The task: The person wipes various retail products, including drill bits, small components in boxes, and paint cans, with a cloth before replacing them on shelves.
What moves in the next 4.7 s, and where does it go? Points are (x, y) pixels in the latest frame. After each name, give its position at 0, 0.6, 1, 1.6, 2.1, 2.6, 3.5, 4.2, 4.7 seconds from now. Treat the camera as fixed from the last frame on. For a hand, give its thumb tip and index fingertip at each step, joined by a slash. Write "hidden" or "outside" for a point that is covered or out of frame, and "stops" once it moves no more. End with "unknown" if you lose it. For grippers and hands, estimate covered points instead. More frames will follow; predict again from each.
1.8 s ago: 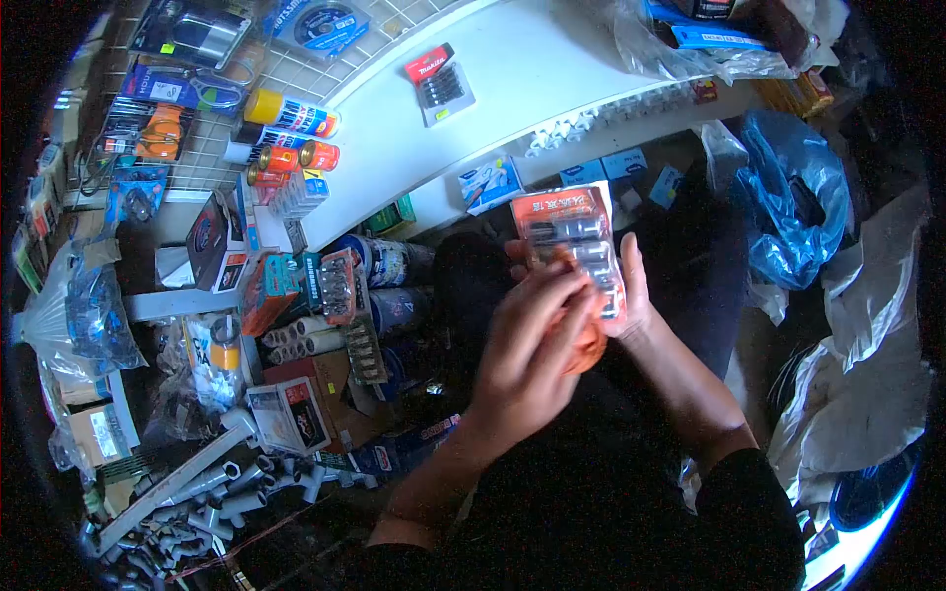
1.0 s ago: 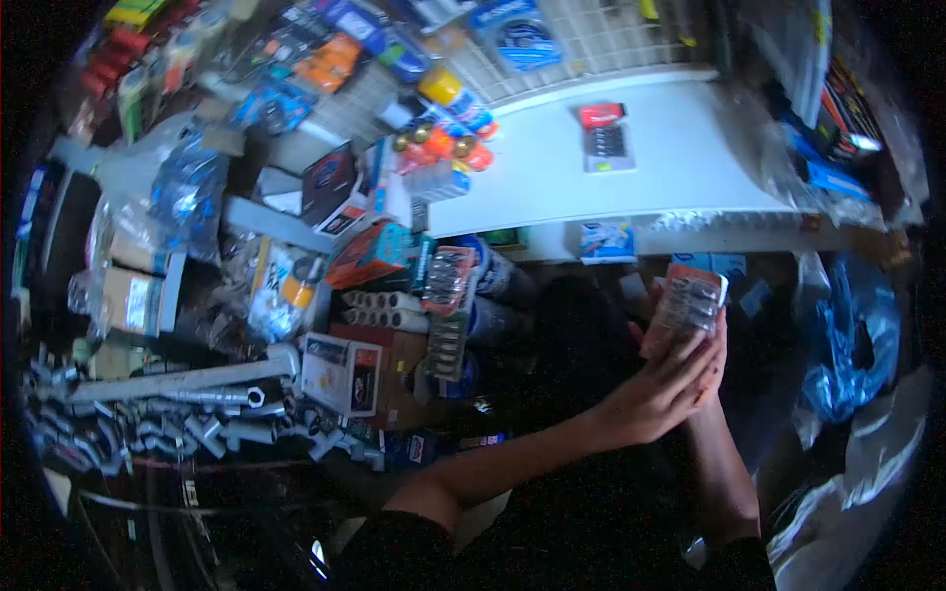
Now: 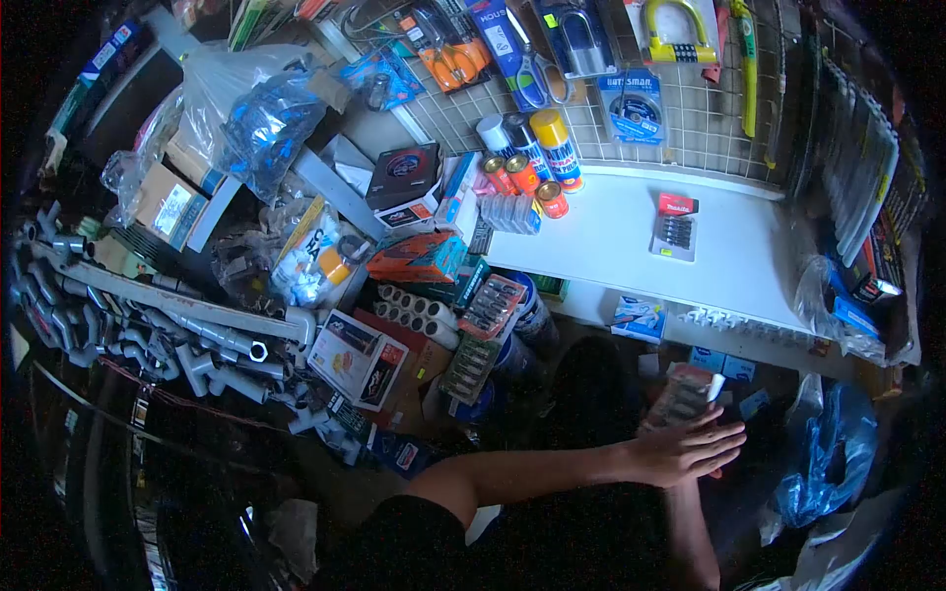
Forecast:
orange blister pack of drill bits: (681, 405) (661, 424) (680, 419) (711, 400) (620, 389) (618, 376) (607, 365) (612, 375) (633, 415)
orange cloth: (714, 467) (706, 365) (697, 369) (680, 403) (673, 396) (667, 390) (614, 390) (632, 345) (632, 382)
left hand: (710, 464)/(735, 443) (712, 358)/(711, 358) (690, 376)/(704, 357) (687, 432)/(691, 379) (607, 383)/(637, 379) (599, 359)/(635, 360) (601, 361)/(630, 359) (589, 352)/(632, 349) (620, 381)/(648, 386)
right hand: (730, 405)/(696, 371) (697, 408)/(664, 397) (719, 410)/(688, 385) (735, 402)/(701, 380) (652, 401)/(654, 381) (685, 394)/(686, 380) (615, 389)/(626, 354) (640, 371)/(636, 346) (663, 366)/(652, 350)

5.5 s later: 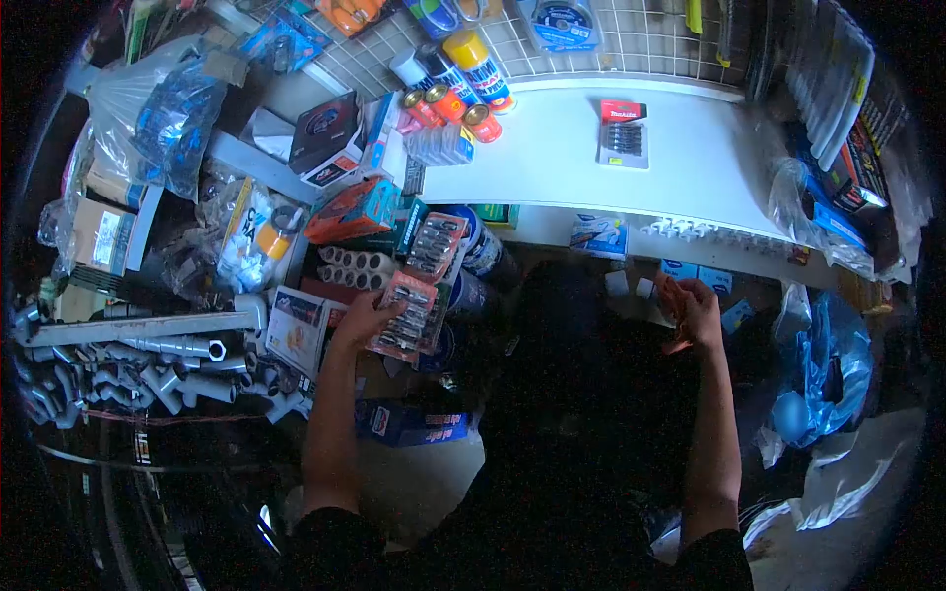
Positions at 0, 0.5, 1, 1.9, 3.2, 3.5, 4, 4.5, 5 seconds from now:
orange cloth: (673, 303) (658, 300) (643, 206) (634, 319) (625, 325) (652, 319) (649, 290) (612, 311) (606, 318)
red and white Makita bit pack: (624, 134) (624, 134) (624, 134) (609, 251) (599, 377) (609, 337) (609, 377) (609, 283) (561, 291)
left hand: (405, 307)/(399, 302) (410, 309)/(393, 289) (455, 345)/(449, 328) (546, 283)/(563, 265) (594, 313)/(642, 301) (585, 308)/(633, 303) (592, 328)/(637, 303) (531, 281)/(624, 276) (536, 273)/(609, 266)
right hand: (681, 289)/(673, 287) (668, 286)/(666, 290) (636, 166)/(662, 170) (642, 272)/(653, 269) (612, 328)/(631, 308) (658, 319)/(665, 293) (645, 300)/(659, 274) (579, 349)/(583, 320) (597, 367)/(609, 351)

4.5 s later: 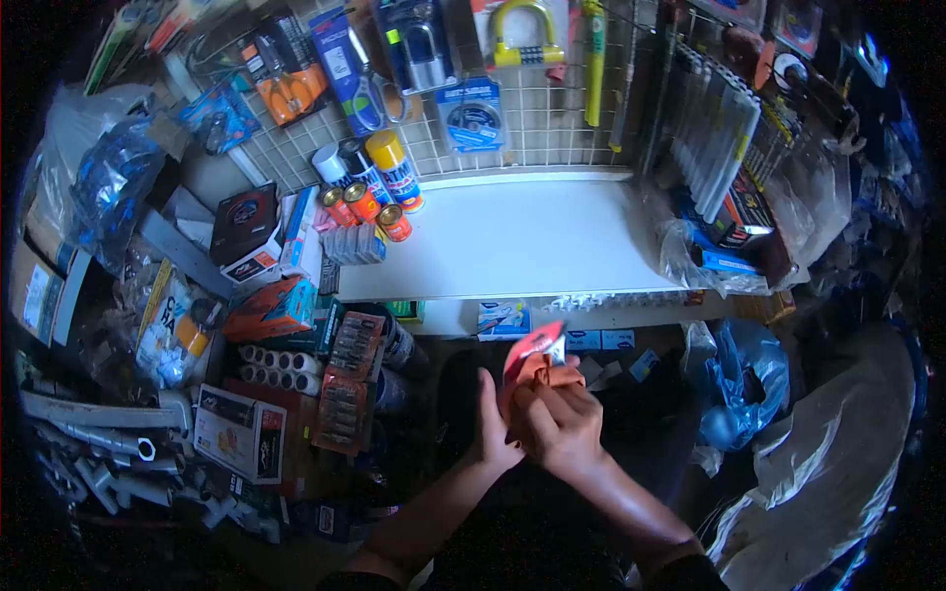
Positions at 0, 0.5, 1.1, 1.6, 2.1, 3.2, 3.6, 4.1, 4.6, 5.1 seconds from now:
orange cloth: (544, 381) (538, 388) (533, 374) (631, 419) (601, 345) (571, 396) (573, 376) (585, 401) (565, 393) (568, 401)
red and white Makita bit pack: (535, 359) (495, 373) (504, 388) (637, 372) (634, 398) (603, 396) (530, 371) (341, 370) (351, 358) (349, 364)
left hand: (468, 368)/(545, 352) (471, 361)/(532, 346) (481, 372)/(493, 357) (620, 490)/(648, 447) (629, 429)/(626, 353) (572, 408)/(563, 379) (522, 383)/(525, 371) (328, 370)/(318, 361) (362, 358)/(345, 343) (391, 233)/(383, 219)
right hand: (520, 418)/(521, 393) (538, 430)/(547, 414) (573, 427)/(579, 365) (678, 384)/(612, 361) (673, 407)/(622, 384) (642, 401)/(588, 383) (571, 382)/(568, 347) (583, 391)/(579, 385) (579, 394)/(570, 384) (570, 403)/(572, 389)

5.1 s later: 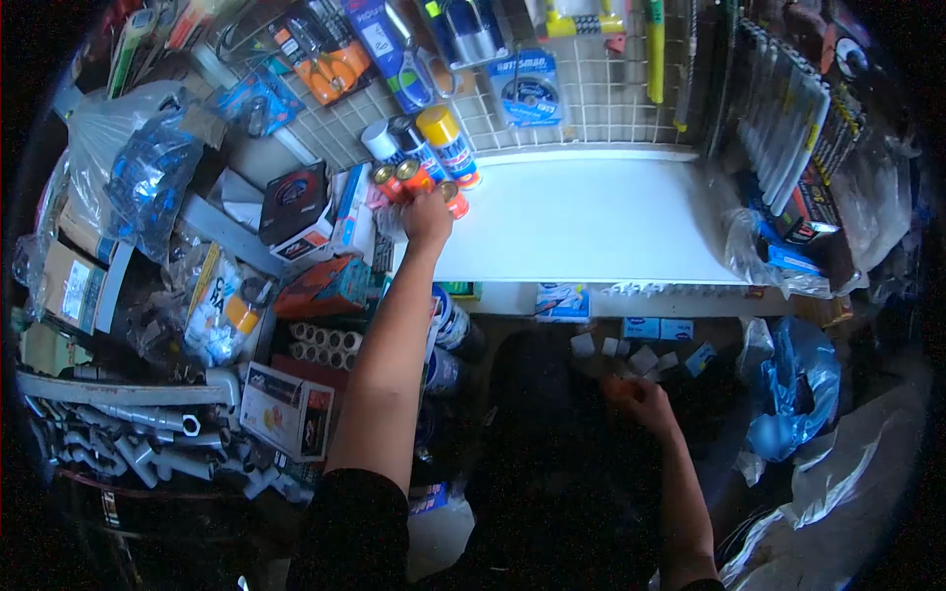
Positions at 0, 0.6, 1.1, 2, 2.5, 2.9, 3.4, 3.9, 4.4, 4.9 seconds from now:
orange cloth: (621, 393) (630, 392) (607, 380) (614, 405) (615, 417) (621, 391) (620, 407) (621, 453) (612, 406) (619, 398)
small orange paint can: (452, 201) (542, 252) (563, 386) hidden hidden (586, 417) (578, 417) (585, 411) (583, 382) (580, 375)
left hand: (447, 211)/(437, 196) (512, 255)/(522, 238) (558, 384)/(581, 350) (592, 401)/(606, 360) (608, 455)/(616, 385) (599, 449)/(604, 383) (594, 442)/(594, 386) (590, 432)/(593, 390) (554, 376)/(612, 365) (544, 381)/(599, 364)
right hand: (623, 396)/(626, 381) (636, 386)/(631, 382) (601, 433)/(615, 374) (599, 418)/(618, 386) (619, 423)/(637, 409) (619, 422)/(618, 392) (617, 434)/(609, 411) (624, 433)/(629, 404) (602, 420)/(622, 407) (612, 412)/(625, 399)

